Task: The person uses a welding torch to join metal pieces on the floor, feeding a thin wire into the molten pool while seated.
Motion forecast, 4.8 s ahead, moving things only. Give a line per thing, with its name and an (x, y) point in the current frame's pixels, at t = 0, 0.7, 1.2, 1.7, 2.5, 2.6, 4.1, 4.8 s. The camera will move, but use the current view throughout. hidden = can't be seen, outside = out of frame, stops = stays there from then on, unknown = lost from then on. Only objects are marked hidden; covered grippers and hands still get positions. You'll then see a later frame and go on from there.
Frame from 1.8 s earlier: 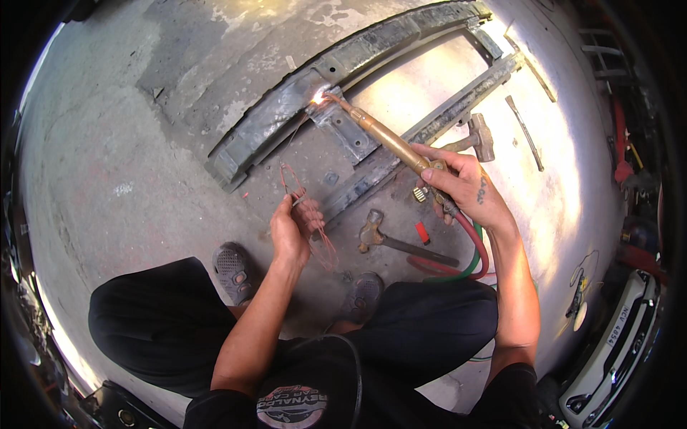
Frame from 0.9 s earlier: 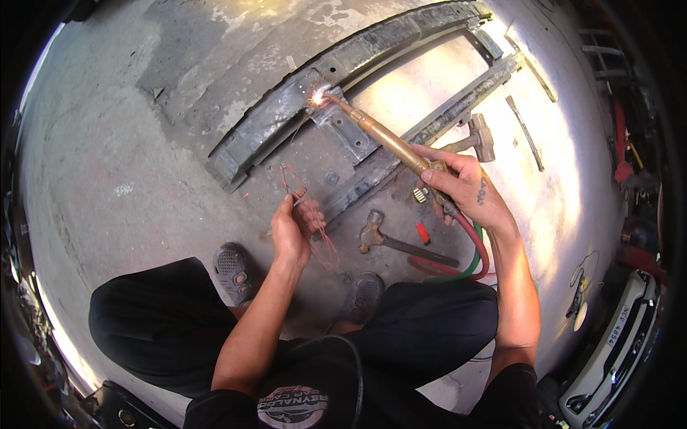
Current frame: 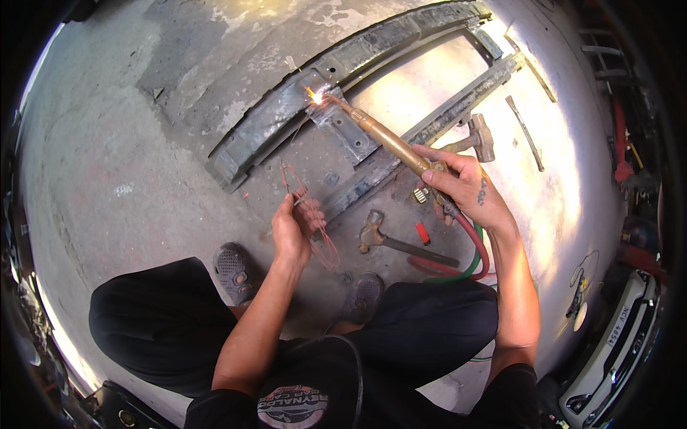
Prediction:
brass welding torch: (399, 148) (400, 148) (401, 148) (401, 149) (400, 151) (400, 152) (399, 148) (424, 121)

